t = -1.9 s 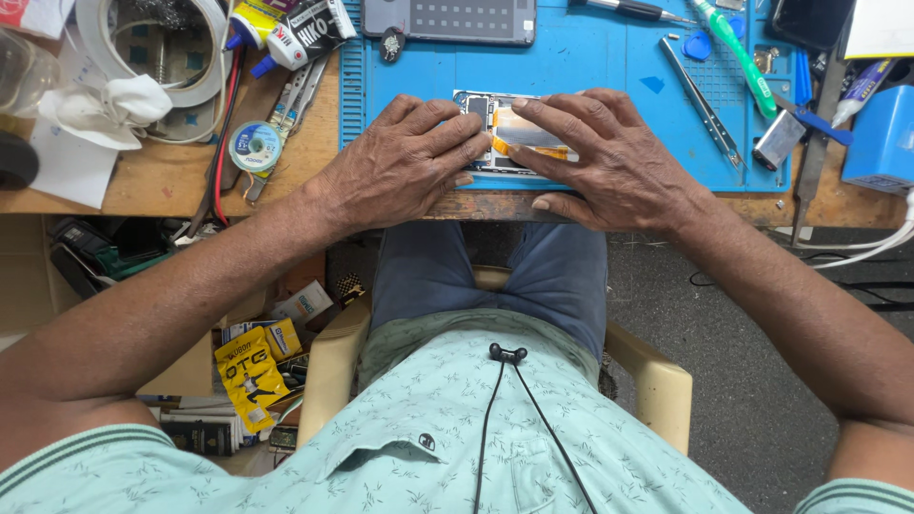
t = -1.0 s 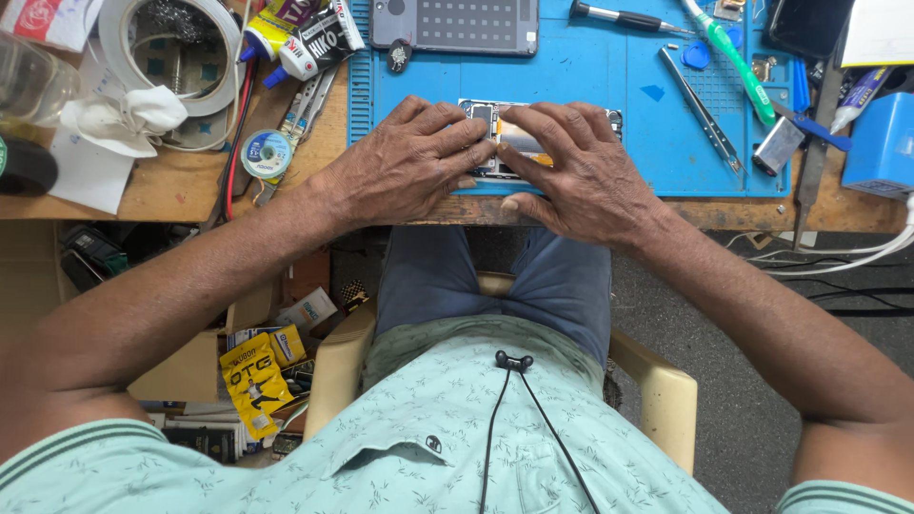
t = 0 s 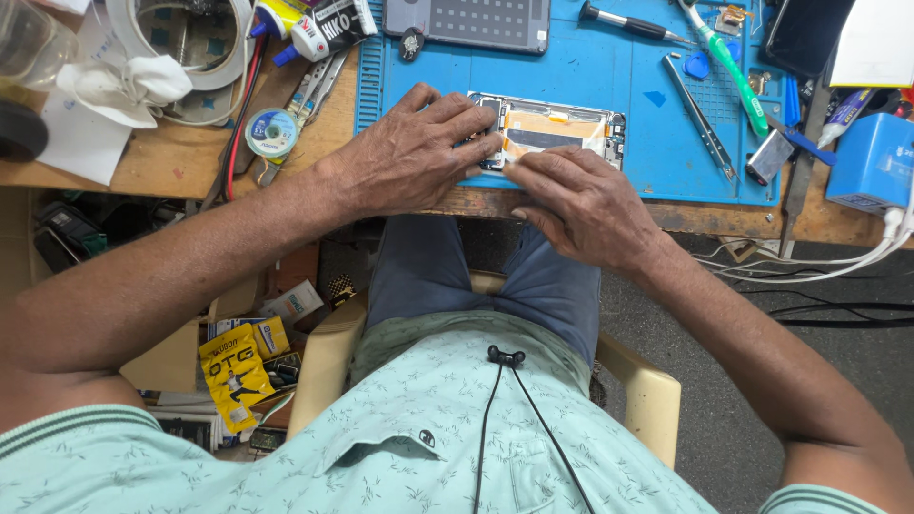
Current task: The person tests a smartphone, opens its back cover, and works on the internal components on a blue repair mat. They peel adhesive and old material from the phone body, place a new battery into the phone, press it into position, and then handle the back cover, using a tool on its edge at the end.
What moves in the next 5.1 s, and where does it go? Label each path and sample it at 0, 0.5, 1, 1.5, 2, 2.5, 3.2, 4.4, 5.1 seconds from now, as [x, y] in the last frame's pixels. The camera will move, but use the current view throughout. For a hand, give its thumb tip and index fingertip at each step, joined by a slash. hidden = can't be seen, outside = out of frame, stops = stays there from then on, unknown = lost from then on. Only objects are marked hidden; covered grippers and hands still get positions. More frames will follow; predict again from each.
translucent white adhesive film: [526, 153] [534, 160] [525, 162] hidden hidden hidden hidden hidden [531, 129]
left hand: [468, 174]/[494, 137] [479, 179]/[508, 140] [471, 172]/[499, 142] [476, 165]/[502, 132] [471, 162]/[502, 134] [472, 166]/[501, 137] [471, 166]/[499, 138] [485, 189]/[502, 140] [481, 190]/[502, 143]
right hand: [522, 213]/[511, 171] [563, 176]/[544, 144] [516, 171]/[527, 157] [519, 158]/[528, 155] [521, 158]/[529, 156] [532, 159]/[530, 159] [537, 150]/[546, 150] [536, 150]/[540, 141] [535, 123]/[539, 114]

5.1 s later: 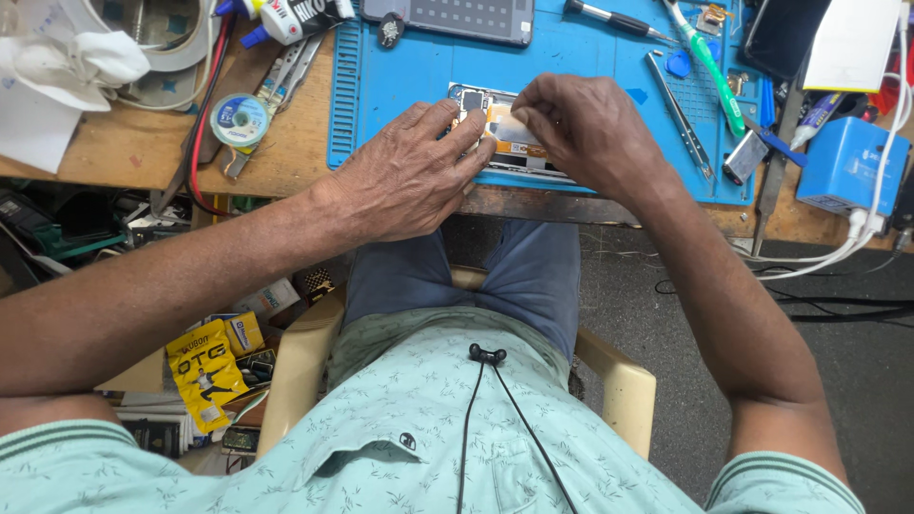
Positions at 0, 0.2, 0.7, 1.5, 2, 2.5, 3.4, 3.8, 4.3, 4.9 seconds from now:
translucent white adhesive film: [514, 123] [543, 149] [502, 150] [547, 157] [544, 160] [547, 159] [555, 156] [556, 156] [553, 156] [549, 157]
left hand: [463, 184]/[485, 136] [460, 185]/[484, 136] [462, 182]/[482, 134] [463, 183]/[481, 138] [490, 183]/[513, 148] [494, 183]/[515, 150] [493, 187]/[518, 143] [490, 192]/[520, 146] [499, 186]/[522, 144] [497, 182]/[519, 146]
right hand: [519, 116]/[522, 107] [535, 165]/[537, 138] [523, 179]/[500, 156] [588, 166]/[573, 152] [571, 171]/[565, 158] [583, 171]/[573, 162] [580, 160]/[576, 153] [577, 148]/[577, 148] [577, 165]/[575, 154] [573, 152]/[575, 150]

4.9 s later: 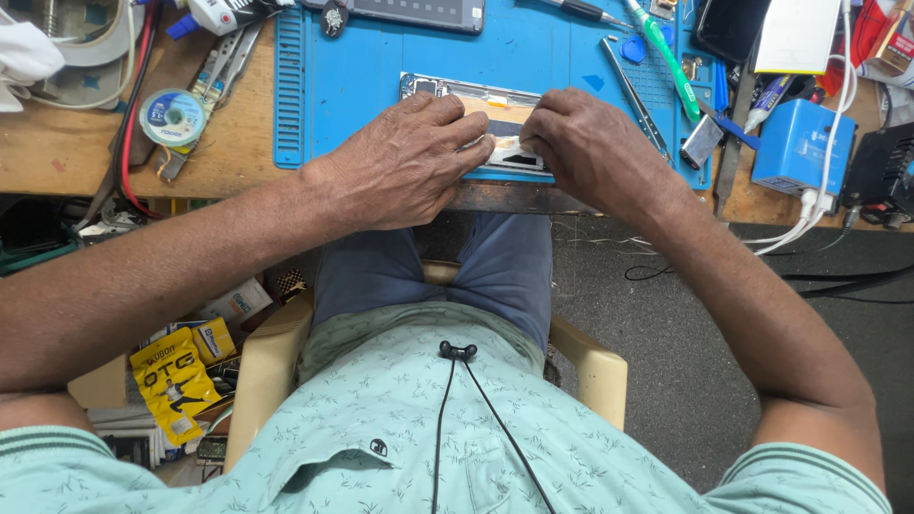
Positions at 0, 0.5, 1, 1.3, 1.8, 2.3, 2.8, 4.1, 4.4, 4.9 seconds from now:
left hand: [458, 175]/[480, 137] [457, 182]/[483, 138] [452, 177]/[473, 145] [454, 160]/[469, 141] [452, 150]/[460, 134] [451, 155]/[457, 137] [455, 143]/[449, 122] [451, 97]/[457, 88] [454, 99]/[454, 89] [440, 86]/[451, 81]
right hand: [534, 142]/[536, 139] [532, 154]/[539, 142] [545, 174]/[543, 166] [545, 166]/[553, 140] [520, 149]/[500, 131] [532, 158]/[517, 150] [527, 156]/[535, 156] [528, 94]/[535, 86] [523, 97]/[530, 86] [522, 107]/[530, 99]

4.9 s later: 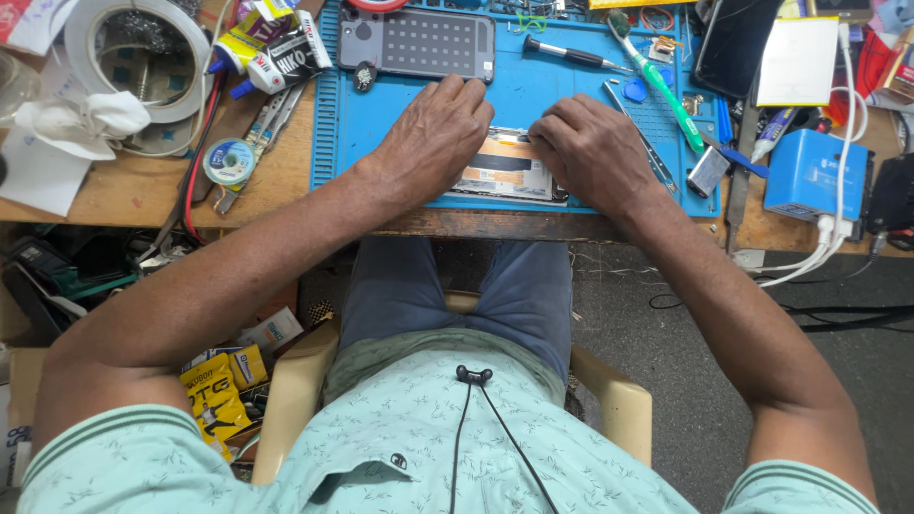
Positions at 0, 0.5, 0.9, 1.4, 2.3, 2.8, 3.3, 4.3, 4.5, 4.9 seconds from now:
left hand: [459, 129]/[469, 124] [468, 148]/[471, 118] [472, 153]/[467, 128] [485, 128]/[478, 125] [484, 114]/[500, 102] [490, 169]/[514, 141] [480, 161]/[506, 132] [441, 200]/[453, 179] [449, 206]/[476, 175] [454, 204]/[478, 175]
right hand: [535, 145]/[542, 137] [513, 141]/[518, 132] [521, 133]/[529, 128] [536, 133]/[531, 111] [538, 139]/[528, 115] [530, 124]/[525, 109] [558, 116]/[543, 97] [537, 209]/[540, 179] [524, 219]/[504, 181] [535, 215]/[516, 188]

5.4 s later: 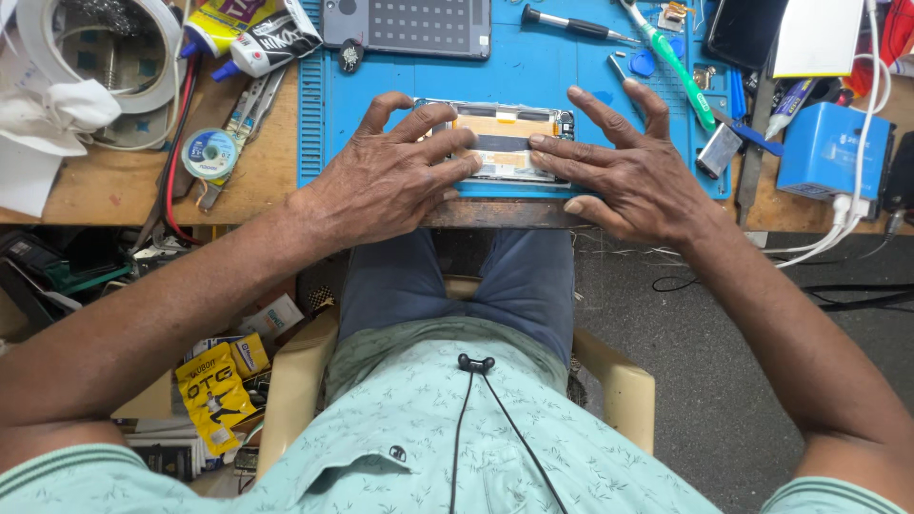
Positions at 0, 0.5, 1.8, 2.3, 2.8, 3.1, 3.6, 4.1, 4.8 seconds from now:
left hand: [444, 192]/[474, 163] [431, 178]/[430, 86] [420, 179]/[430, 133] [418, 168]/[421, 101] [370, 123]/[360, 83] [337, 126]/[325, 96] [341, 121]/[327, 90] [347, 115]/[331, 87] [327, 131]/[306, 109]
right hand: [559, 201]/[534, 151] [486, 190]/[467, 121] [504, 210]/[512, 142] outside [602, 64]/[592, 34] [648, 134]/[660, 92] [697, 41]/[704, 13] [651, 8]/outside [767, 56]/[855, 14]

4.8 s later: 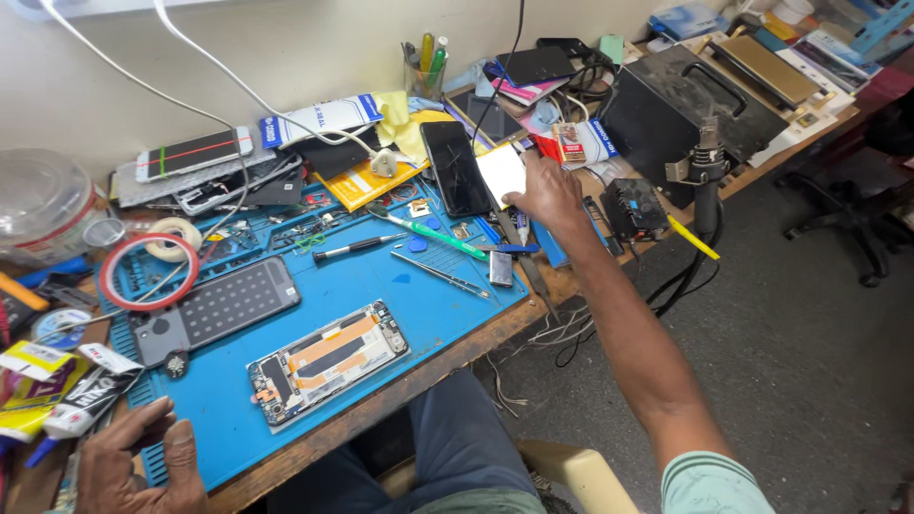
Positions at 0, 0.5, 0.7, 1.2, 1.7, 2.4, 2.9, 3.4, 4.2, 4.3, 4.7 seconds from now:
white phone battery with yellow edges: [503, 174] [507, 181] [425, 327] [422, 299] [387, 277] [348, 334] [354, 340] [352, 344] [344, 354] stops
left hand: [189, 424]/[160, 416] [338, 372]/[335, 335] [393, 351]/[422, 325] [331, 415]/[318, 377] [289, 355]/[278, 330] [304, 417]/[260, 358] [306, 415]/[262, 359] [305, 415]/[264, 360] [328, 328]/[328, 316] [330, 332]/[330, 320] [321, 335]/[332, 326]
right hand: [498, 193]/[525, 154] [526, 193]/[527, 182] [460, 335]/[454, 328] [459, 291]/[446, 276] [422, 264]/[405, 243] [366, 308]/[344, 300] [373, 313]/[351, 305] [370, 332]/[347, 312] [374, 350]/[354, 315] [375, 353]/[355, 317] [386, 373]/[362, 334]

